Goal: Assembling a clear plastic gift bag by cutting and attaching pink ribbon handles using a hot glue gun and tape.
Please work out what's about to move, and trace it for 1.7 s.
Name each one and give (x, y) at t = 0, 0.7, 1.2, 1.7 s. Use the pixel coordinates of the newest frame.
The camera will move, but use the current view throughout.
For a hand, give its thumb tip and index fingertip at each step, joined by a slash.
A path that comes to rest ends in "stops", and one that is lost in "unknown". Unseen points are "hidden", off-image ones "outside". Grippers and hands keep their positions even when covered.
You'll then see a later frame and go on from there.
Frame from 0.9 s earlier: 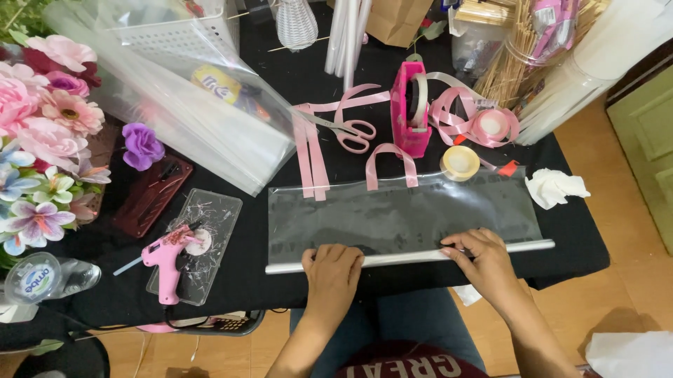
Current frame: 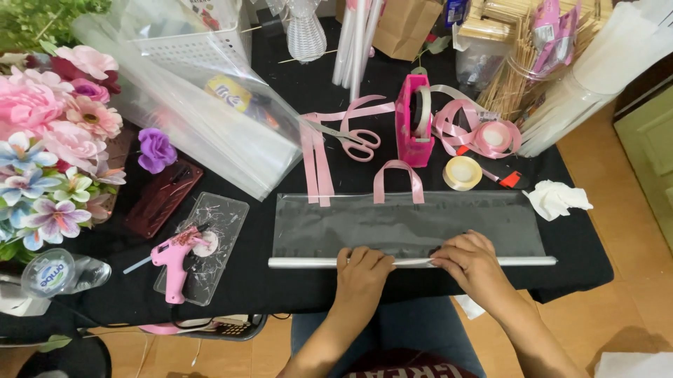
right hand: (436, 264)/(432, 258) (431, 264)/(425, 256) (422, 265)/(418, 257) (418, 269)/(419, 262)

